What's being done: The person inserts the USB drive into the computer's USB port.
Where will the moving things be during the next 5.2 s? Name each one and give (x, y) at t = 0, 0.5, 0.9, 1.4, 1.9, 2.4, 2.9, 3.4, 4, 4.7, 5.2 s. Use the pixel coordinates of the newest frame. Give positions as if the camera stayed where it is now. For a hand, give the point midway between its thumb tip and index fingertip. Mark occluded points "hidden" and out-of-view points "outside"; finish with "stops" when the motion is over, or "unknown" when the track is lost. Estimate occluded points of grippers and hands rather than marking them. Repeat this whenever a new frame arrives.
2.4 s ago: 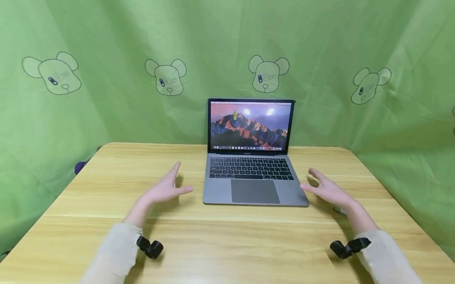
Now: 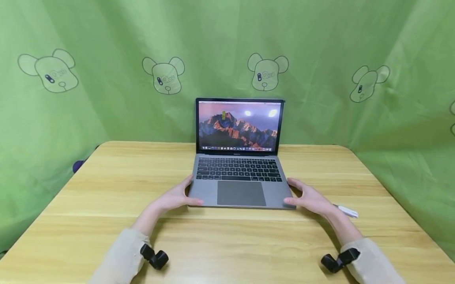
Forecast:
white USB drive: (346, 211) (346, 211) (346, 211) (346, 211) (346, 211) (346, 211) (346, 211) (346, 211) (346, 211) (346, 191) (342, 190)

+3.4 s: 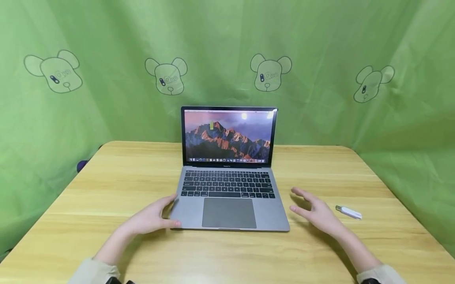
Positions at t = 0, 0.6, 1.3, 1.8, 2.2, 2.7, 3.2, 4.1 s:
white USB drive: (349, 212) (349, 212) (348, 210) (345, 209) (340, 206) (325, 196) (314, 187) (297, 182)
right hand: (302, 195) (349, 192) (357, 210) (352, 209) (347, 206) (335, 197) (323, 187) (305, 180)

